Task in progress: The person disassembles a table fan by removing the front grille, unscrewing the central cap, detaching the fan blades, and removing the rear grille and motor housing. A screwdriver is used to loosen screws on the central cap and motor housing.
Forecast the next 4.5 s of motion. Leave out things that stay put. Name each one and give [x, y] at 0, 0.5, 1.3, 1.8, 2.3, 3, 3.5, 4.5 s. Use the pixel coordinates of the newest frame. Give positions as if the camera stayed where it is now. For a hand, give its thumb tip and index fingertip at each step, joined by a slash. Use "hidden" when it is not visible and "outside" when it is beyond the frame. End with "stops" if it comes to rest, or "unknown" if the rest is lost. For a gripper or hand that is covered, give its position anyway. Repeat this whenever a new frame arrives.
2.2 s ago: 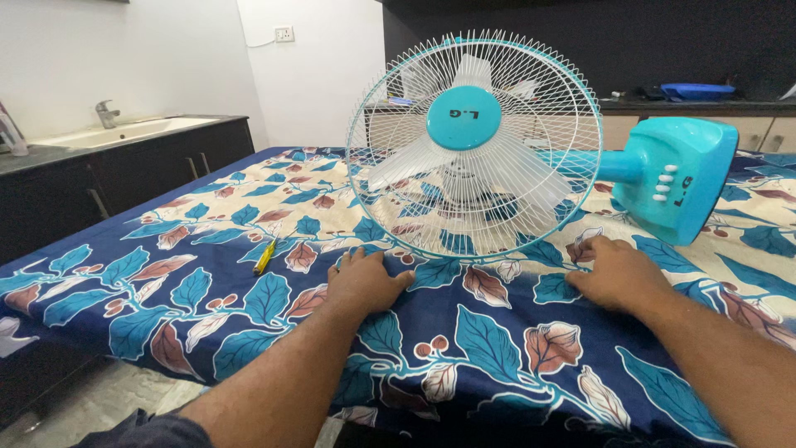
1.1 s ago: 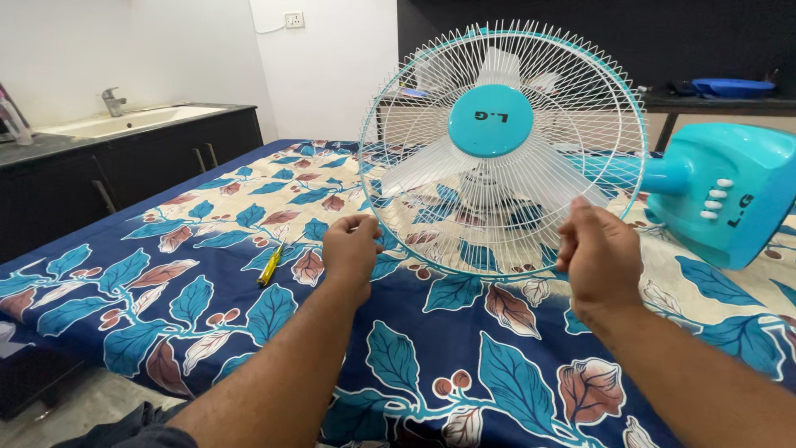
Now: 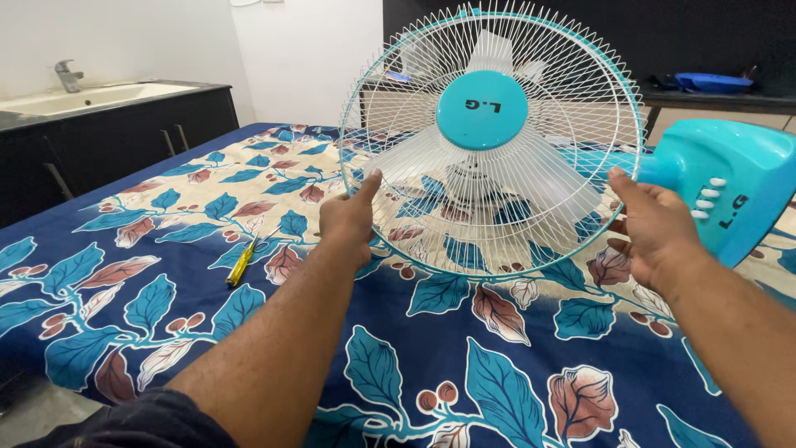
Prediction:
white wire front grille with teal cap: [485, 131] [484, 134] [484, 138] [485, 135] [492, 135] [476, 142] [468, 131] [131, 197]
left hand: [378, 171]/[373, 194] [360, 179]/[345, 188] [420, 268]/[423, 261] [428, 270]/[433, 270] [438, 273]/[436, 272] [326, 237]/[357, 237] [328, 219]/[354, 230] [95, 304]/[107, 275]
right hand: [614, 171]/[616, 188] [603, 175]/[633, 177] [484, 280]/[495, 275] [462, 299]/[486, 264] [456, 294]/[464, 271] [444, 321]/[465, 264] [458, 333]/[465, 254] [415, 328]/[405, 296]

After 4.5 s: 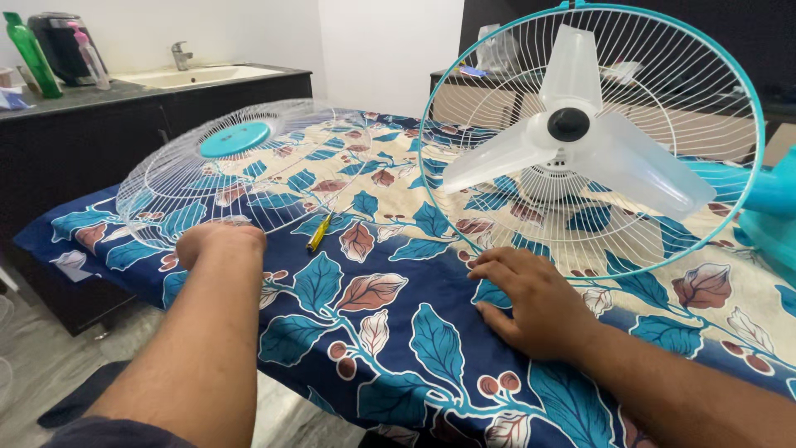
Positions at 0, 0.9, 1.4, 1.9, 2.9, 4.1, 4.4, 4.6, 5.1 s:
white wire front grille with teal cap: [239, 159] [265, 192] [274, 192] stops
teal table fan body: [622, 156] [622, 156] [622, 156] [662, 160] [645, 150] [468, 144] stops
left hand: [202, 247]/[211, 225] [273, 194]/[216, 245] [417, 183]/[391, 194] [449, 208]/[455, 203] [481, 169]/[485, 163] [402, 195]/[405, 191] [323, 187]/[329, 181] [262, 183]/[263, 181] [229, 215]/[207, 205]
right hand: [482, 310]/[475, 277] [486, 307]/[490, 292] [691, 233]/[719, 221] outside [786, 203]/outside [512, 215]/[529, 187] [419, 233]/[430, 204] [378, 240]/[384, 211] [316, 255]/[308, 210]

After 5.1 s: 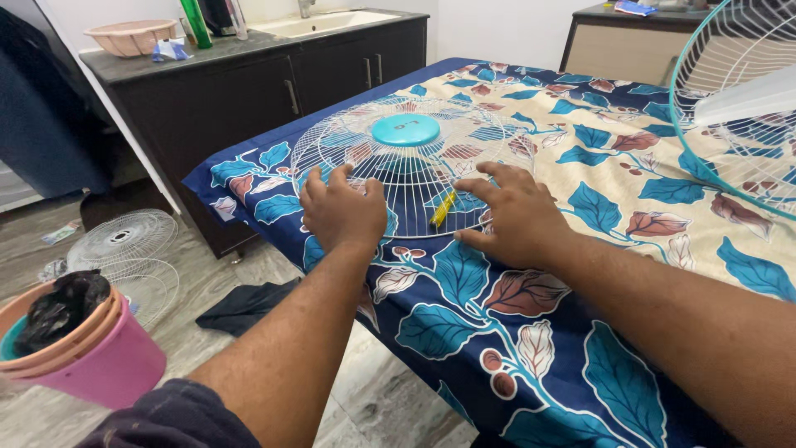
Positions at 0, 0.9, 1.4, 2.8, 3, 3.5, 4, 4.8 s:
white wire front grille with teal cap: [410, 159] [412, 157] [418, 126] [722, 148] [749, 267] [753, 350] outside [746, 368]
yellow screwdriver: [444, 208] [444, 208] [444, 208] [428, 141] [458, 152] [506, 173] outside outside
left hand: [370, 184]/[346, 169] [291, 150]/[289, 170] [310, 100]/[341, 108] [431, 154]/[447, 160] [458, 151]/[481, 152] [501, 174]/[513, 185] outside [741, 350]/[793, 303]
right hand: [463, 241]/[458, 185] [444, 239]/[462, 208] [491, 187]/[520, 130] outside outside outside outside outside

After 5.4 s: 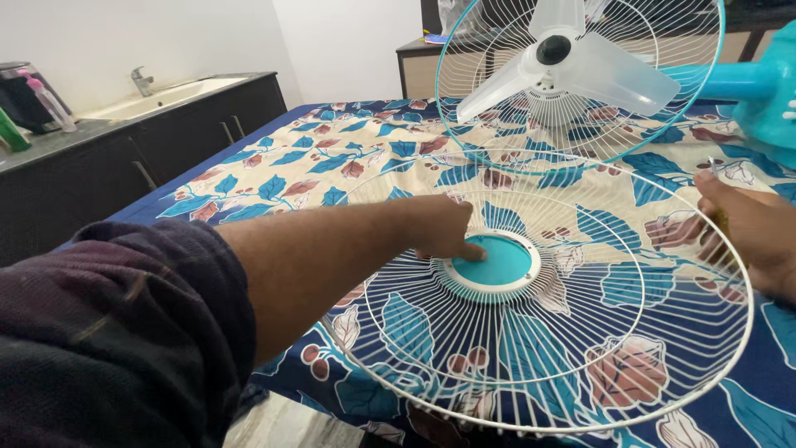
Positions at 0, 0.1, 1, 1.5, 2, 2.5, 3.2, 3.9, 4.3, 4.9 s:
white wire front grille with teal cap: [510, 274] [508, 271] [502, 259] [505, 265] [513, 263] [520, 269] [521, 267] [522, 273] [522, 265] [512, 260]
yellow screwdriver: [719, 214] [717, 213] [712, 201] [726, 230] [734, 206] [750, 237] [764, 213] [581, 211] [556, 159] [549, 137]
left hand: [480, 258]/[450, 227] [473, 249]/[432, 241] [333, 188]/[335, 229] [321, 189]/[341, 213] [336, 203]/[342, 232] [441, 247]/[475, 242] [475, 293]/[496, 280] [483, 279]/[490, 248] [510, 295]/[497, 252] [513, 312]/[506, 262]
right hand: [708, 178]/[699, 214] [706, 180]/[695, 218] [688, 157]/[680, 198] [674, 194]/[678, 255] [690, 178]/[671, 221] [691, 223]/[688, 259] [698, 194]/[710, 257] [599, 219]/[594, 204] [549, 172]/[547, 170] [537, 138]/[561, 102]

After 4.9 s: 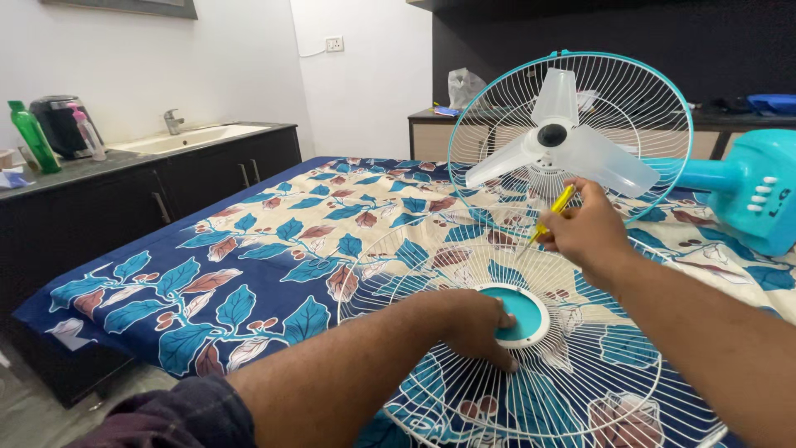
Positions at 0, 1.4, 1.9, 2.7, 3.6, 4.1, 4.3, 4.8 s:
yellow screwdriver: [551, 215] [534, 234] [530, 235] [525, 241] stops
right hand: [541, 214]/[561, 186] [525, 246]/[534, 208] [515, 249]/[529, 208] [510, 245]/[527, 217] [518, 247]/[515, 228] [518, 249]/[521, 249] [519, 250]/[522, 250] [521, 260]/[513, 254]

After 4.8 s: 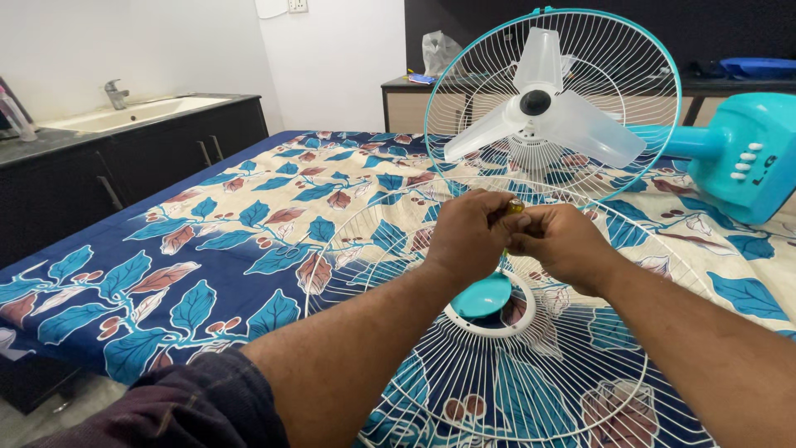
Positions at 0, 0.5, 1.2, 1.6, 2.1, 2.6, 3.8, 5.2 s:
yellow screwdriver: [511, 224] [510, 223] [503, 225] [500, 231] [497, 226] [493, 222] [498, 232] [670, 230]
left hand: [521, 218]/[515, 202] [514, 217]/[523, 190] [521, 222]/[497, 210] [506, 210]/[523, 187] [514, 221]/[502, 204] [511, 221]/[486, 207] [504, 204]/[508, 182] [475, 285]/[476, 278]
right hand: [506, 239]/[498, 234] [499, 240]/[496, 234] [500, 247]/[494, 232] [497, 241]/[489, 243] [493, 248]/[485, 240] [495, 252]/[489, 241] [496, 232]/[490, 232] [646, 237]/[637, 266]

